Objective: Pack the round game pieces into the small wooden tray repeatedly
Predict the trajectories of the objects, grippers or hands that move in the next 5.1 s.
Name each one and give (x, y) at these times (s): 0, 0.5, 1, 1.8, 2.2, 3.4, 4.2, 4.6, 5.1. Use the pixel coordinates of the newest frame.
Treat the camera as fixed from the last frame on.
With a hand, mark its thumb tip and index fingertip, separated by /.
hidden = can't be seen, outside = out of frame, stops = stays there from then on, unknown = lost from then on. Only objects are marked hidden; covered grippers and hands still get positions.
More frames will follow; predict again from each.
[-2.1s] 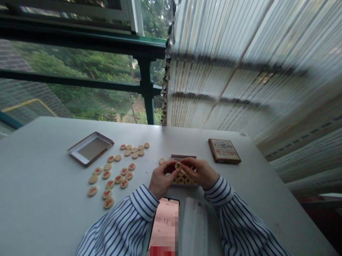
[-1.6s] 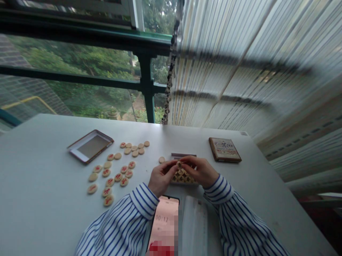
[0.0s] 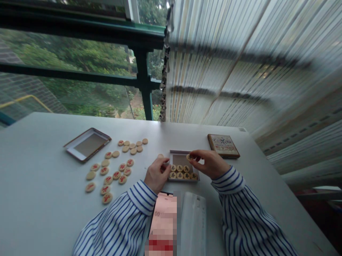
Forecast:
round wooden game piece with black character: (189, 157) (192, 163) (192, 167) stops
right hand: (191, 161)/(189, 157) (195, 165)/(193, 162) (194, 167)/(192, 164) (193, 167)/(192, 164) (194, 166)/(192, 164) (195, 169)/(192, 167) (195, 169)/(192, 168) (196, 168)/(193, 165) (198, 175)/(195, 174)

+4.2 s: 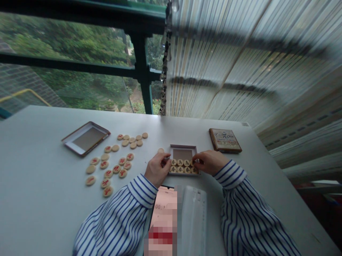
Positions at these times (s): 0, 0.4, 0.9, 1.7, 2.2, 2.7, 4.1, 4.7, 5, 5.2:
right hand: (196, 164)/(193, 162) (197, 162)/(194, 159) (200, 169)/(196, 168) (200, 171)/(196, 170) (200, 171)/(196, 171) (196, 173)/(192, 172) (193, 175)/(187, 170) (189, 178)/(183, 174) (188, 179)/(181, 172) (185, 179)/(180, 173)

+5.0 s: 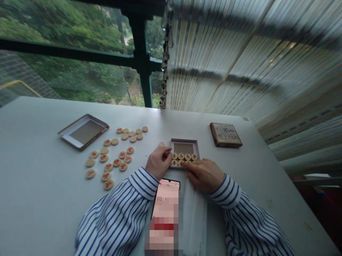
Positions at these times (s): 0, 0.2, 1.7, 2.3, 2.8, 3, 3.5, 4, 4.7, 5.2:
left hand: (172, 154)/(172, 150) (172, 154)/(172, 150) (173, 155)/(173, 149) (173, 155)/(172, 149) (172, 154)/(173, 149) (172, 154)/(172, 149) (172, 155)/(172, 149) (166, 149)/(165, 145) (156, 151)/(156, 142) (152, 151)/(154, 141)
right hand: (189, 172)/(182, 165) (186, 173)/(180, 166) (182, 173)/(177, 166) (199, 159)/(195, 153) (197, 157)/(195, 152) (196, 157)/(194, 154) (196, 157)/(193, 153) (201, 152)/(197, 149) (165, 148)/(164, 144) (159, 147)/(161, 146)

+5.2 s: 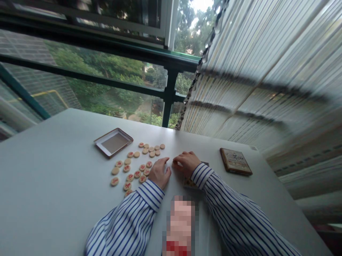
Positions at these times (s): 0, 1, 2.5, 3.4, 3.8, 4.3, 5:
round wooden game piece with red character: (175, 163) (170, 160) (168, 160) hidden hidden hidden hidden
left hand: (167, 168)/(169, 159) (170, 164)/(170, 160) (146, 152)/(147, 148) (145, 146)/(145, 144) (142, 144)/(143, 145) (142, 147)/(145, 151) (132, 149)/(135, 147)
right hand: (174, 164)/(175, 164) (170, 161)/(169, 159) (166, 164)/(167, 160) (160, 159)/(160, 155) (156, 155)/(154, 152) (144, 154)/(144, 150) (146, 158)/(148, 156)

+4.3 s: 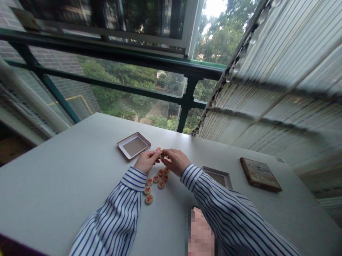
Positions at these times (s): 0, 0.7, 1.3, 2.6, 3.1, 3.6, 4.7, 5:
round wooden game piece with dark character: (162, 154) (163, 161) stops
round wooden game piece: hidden hidden (174, 153) (180, 150) (178, 153) (180, 155) stops
left hand: (162, 152)/(164, 156) (151, 153)/(153, 151) (158, 152)/(160, 150) (174, 154)/(176, 148) (178, 155)/(178, 152) (173, 157)/(174, 153) (167, 153)/(169, 150) (166, 152)/(169, 149)
right hand: (163, 160)/(163, 155) (164, 163)/(165, 161) (170, 157)/(170, 153) (179, 149)/(178, 151) (179, 151)/(176, 153) (180, 156)/(178, 154) (182, 159)/(180, 157) (182, 158)/(181, 156)

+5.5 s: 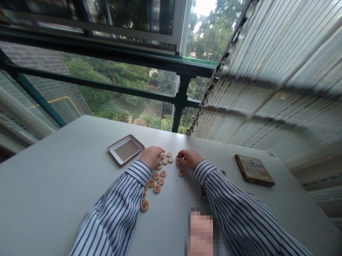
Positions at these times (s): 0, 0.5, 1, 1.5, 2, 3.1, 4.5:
round wooden game piece: (164, 156) (163, 156) (163, 156) (163, 156) (160, 147) (160, 154) hidden
left hand: (162, 156)/(165, 153) (161, 156)/(166, 154) (163, 157)/(166, 157) (165, 156)/(166, 157) (163, 146)/(164, 144) (161, 151)/(161, 147) (139, 167)/(140, 163)
right hand: (177, 159)/(178, 157) (177, 160)/(178, 158) (177, 161)/(178, 157) (177, 159)/(177, 154) (177, 159)/(176, 154) (160, 158)/(160, 155) (159, 159)/(163, 159)

